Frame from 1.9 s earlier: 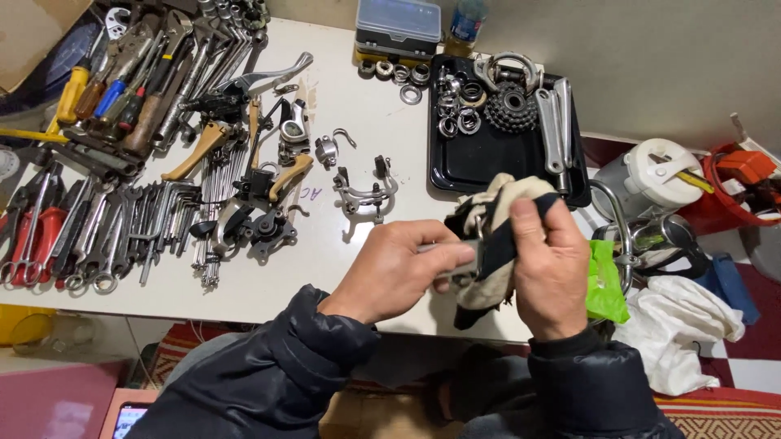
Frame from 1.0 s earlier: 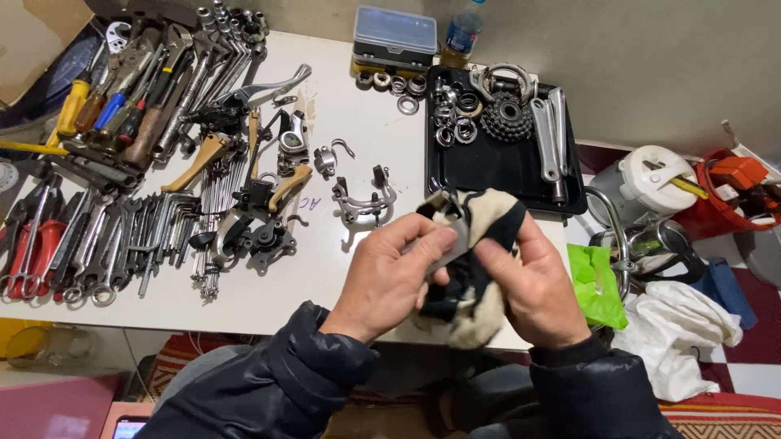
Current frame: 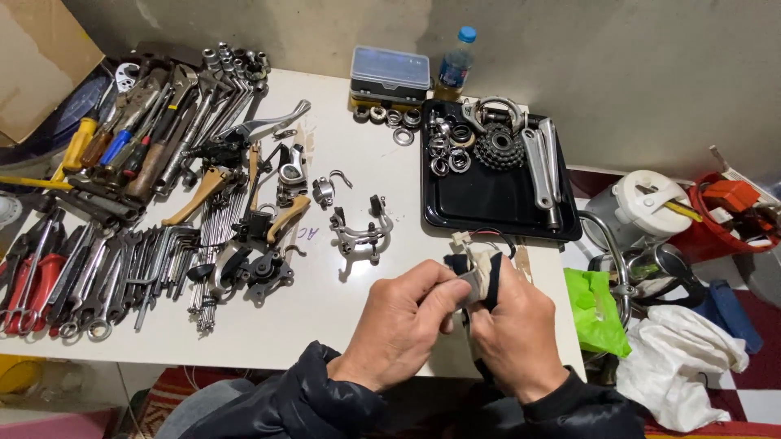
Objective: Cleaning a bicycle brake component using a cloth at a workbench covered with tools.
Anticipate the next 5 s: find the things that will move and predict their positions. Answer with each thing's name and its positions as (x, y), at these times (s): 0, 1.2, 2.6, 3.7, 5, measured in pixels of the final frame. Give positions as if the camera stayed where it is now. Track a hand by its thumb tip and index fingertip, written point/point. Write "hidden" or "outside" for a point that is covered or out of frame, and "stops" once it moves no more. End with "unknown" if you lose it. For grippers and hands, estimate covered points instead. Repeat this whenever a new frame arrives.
silver T-shaped metal bracket: (470, 285) (468, 283) (433, 264) (438, 285) (449, 300)
black and cream striped cloth: (484, 271) (487, 263) (481, 302) (496, 299) (482, 294)
left hand: (461, 286)/(458, 306) (470, 289)/(473, 300) (455, 275)/(442, 264) (439, 306)/(437, 290) (461, 326)/(445, 312)
right hand: (472, 288)/(480, 287) (491, 284)/(475, 251) (497, 263)/(474, 243) (492, 302)/(483, 294) (471, 270)/(470, 259)

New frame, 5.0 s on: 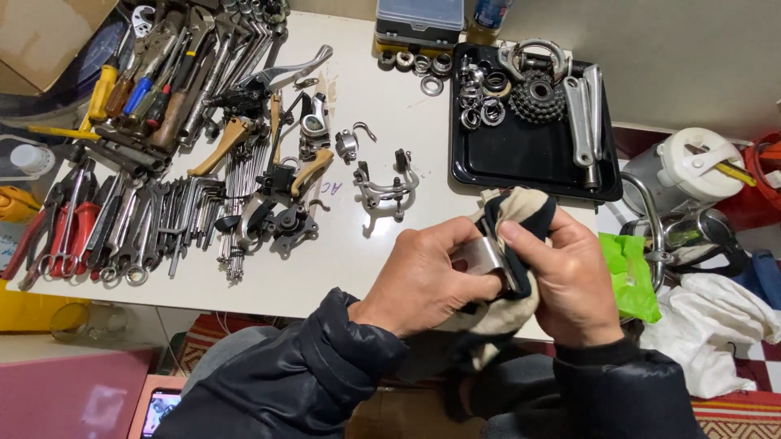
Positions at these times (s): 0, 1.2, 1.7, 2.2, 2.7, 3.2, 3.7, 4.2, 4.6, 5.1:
silver T-shaped metal bracket: (481, 255) (460, 229) (465, 227) (463, 224) (466, 240) (454, 235) (459, 262) (458, 274) (467, 272) (466, 227)
black and cream striped cloth: (515, 250) (508, 241) (509, 228) (509, 237) (497, 248) (512, 230) (485, 239) (494, 229) (508, 230) (531, 229)
left hand: (492, 282)/(475, 267) (488, 249)/(470, 242) (480, 243)/(479, 237) (482, 229)/(472, 242) (472, 211)/(479, 275) (447, 208)/(479, 235) (462, 202)/(455, 310) (463, 211)/(471, 278) (471, 217)/(502, 280) (451, 199)/(480, 226)
right hand: (504, 225)/(504, 213) (507, 230)/(509, 222) (501, 225)/(498, 209) (516, 229)/(509, 200) (492, 221)/(474, 225) (504, 218)/(500, 197) (500, 247)/(483, 243) (510, 241)/(497, 239) (494, 226)/(491, 212) (535, 226)/(539, 196)

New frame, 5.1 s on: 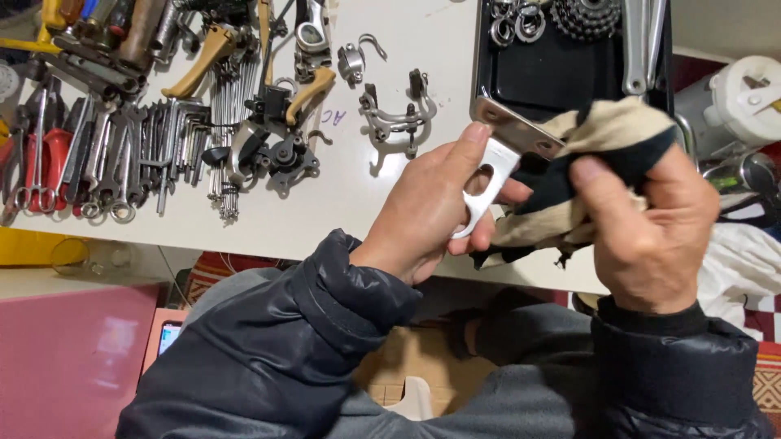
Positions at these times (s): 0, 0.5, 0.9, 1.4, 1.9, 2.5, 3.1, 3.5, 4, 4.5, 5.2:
silver T-shaped metal bracket: (498, 161) (514, 163) (531, 125) (539, 130) (539, 133) (517, 119) (547, 108) (546, 113) (533, 137) (536, 121) (512, 186)
black and cream striped cloth: (580, 165) (549, 192) (555, 186) (556, 183) (552, 184) (587, 159) (533, 163) (533, 162) (553, 165) (529, 171) (538, 156)
left hand: (483, 124)/(513, 160) (498, 140)/(512, 176) (513, 154)/(531, 166) (523, 189)/(537, 200) (519, 189)/(536, 188) (502, 173)/(516, 190) (501, 184)/(511, 201) (506, 191)/(530, 186) (508, 196)/(516, 206) (502, 197)/(517, 178) (504, 209)/(509, 212)
right hand: (586, 161)/(596, 122) (544, 157)/(545, 125) (570, 155)/(531, 152) (557, 142)/(556, 166) (562, 136)/(555, 139) (574, 159)/(617, 146) (529, 164)/(547, 147) (538, 149)/(535, 166) (556, 147)/(559, 140) (545, 145)/(542, 136) (534, 150)/(525, 148)

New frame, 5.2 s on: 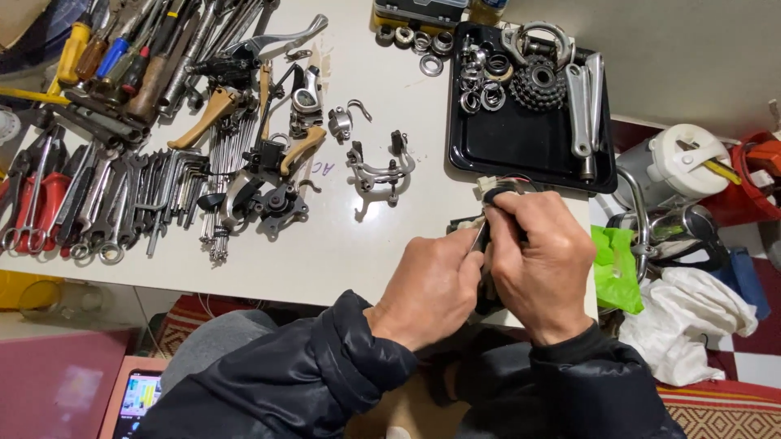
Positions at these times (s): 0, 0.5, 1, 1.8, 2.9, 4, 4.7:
silver T-shaped metal bracket: (481, 234) (508, 191) (503, 199) (468, 182) (491, 231) (460, 240) (473, 239)
black and cream striped cloth: (500, 210) (508, 225) (500, 263) (534, 240) (527, 203) (488, 215) (507, 209)
left hand: (475, 253)/(479, 256) (472, 250)/(478, 228) (490, 255)/(495, 215) (477, 220)/(472, 204) (496, 264)/(518, 247) (475, 249)/(491, 242) (481, 254)/(496, 237)
right hand: (497, 204)/(489, 202) (487, 207)/(501, 212) (506, 204)/(512, 221) (582, 189)/(579, 189) (534, 194)/(529, 190) (480, 226)/(485, 228) (492, 214)/(504, 221)

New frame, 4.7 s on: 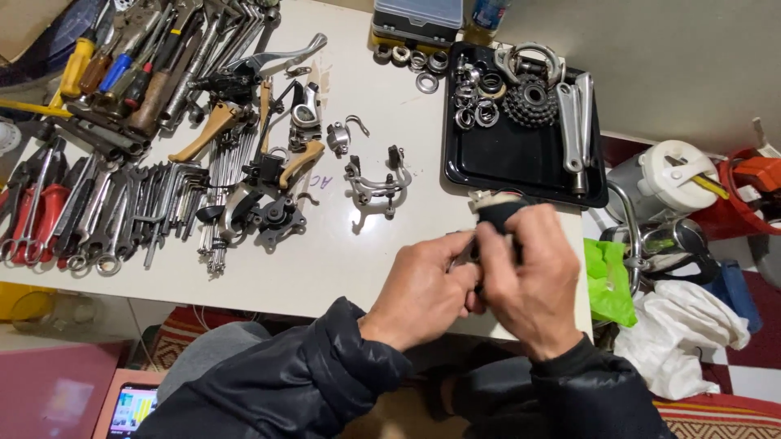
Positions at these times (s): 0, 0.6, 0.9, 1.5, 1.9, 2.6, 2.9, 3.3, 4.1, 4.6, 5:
silver T-shaped metal bracket: (467, 251) (466, 249) (454, 253) (469, 252) (470, 245) (468, 230) (455, 234) (473, 222) (490, 229) stops
black and cream striped cloth: (500, 222) (502, 214) (487, 227) (501, 217) (507, 214) (503, 222) (492, 228) (507, 216) (534, 213) (515, 210) (518, 209)
left hand: (475, 265)/(489, 249) (474, 263)/(486, 244) (470, 260)/(481, 251) (475, 267)/(485, 254) (481, 265)/(489, 249) (474, 254)/(480, 244) (472, 251)/(481, 241) (466, 230)/(487, 237) (473, 230)/(491, 253) (484, 233)/(487, 264) (475, 221)/(486, 263)
right hand: (486, 226)/(498, 233) (487, 220)/(492, 214) (477, 239)/(481, 239) (494, 221)/(493, 219) (503, 218)/(504, 220) (496, 222)/(498, 227) (487, 234)/(486, 237) (504, 219)/(498, 207) (532, 208)/(540, 225) (510, 216)/(509, 207) (515, 210)/(519, 215)

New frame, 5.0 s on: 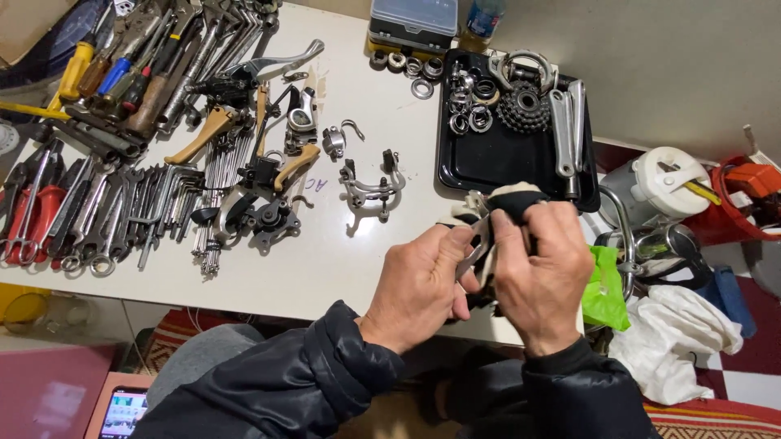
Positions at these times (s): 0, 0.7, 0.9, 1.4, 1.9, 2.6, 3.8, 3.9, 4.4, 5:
silver T-shaped metal bracket: (478, 238) (485, 233) (487, 232) (468, 226) hidden hidden hidden hidden (505, 275) (487, 271)
black and cream striped cloth: (508, 212) (480, 225) (533, 208) (571, 234) (506, 225) (495, 250) (505, 270) (497, 257) (536, 276) (531, 244)
left hand: (464, 224)/(475, 265) (463, 223)/(467, 269) (482, 231)/(479, 263) (462, 228)/(460, 255) (467, 238)/(462, 267) (458, 244)/(466, 278) (487, 259)/(469, 300) (465, 271)/(457, 293) (491, 261)/(492, 294) (477, 245)/(481, 279)
right hand: (504, 213)/(509, 218) (475, 237)/(472, 236) (524, 200)/(535, 201) (646, 202)/(648, 195) (478, 231)/(494, 215) (477, 234)/(489, 235) (495, 222)/(513, 250) (472, 229)/(491, 253) (538, 214)/(511, 229) (505, 264)/(512, 231)

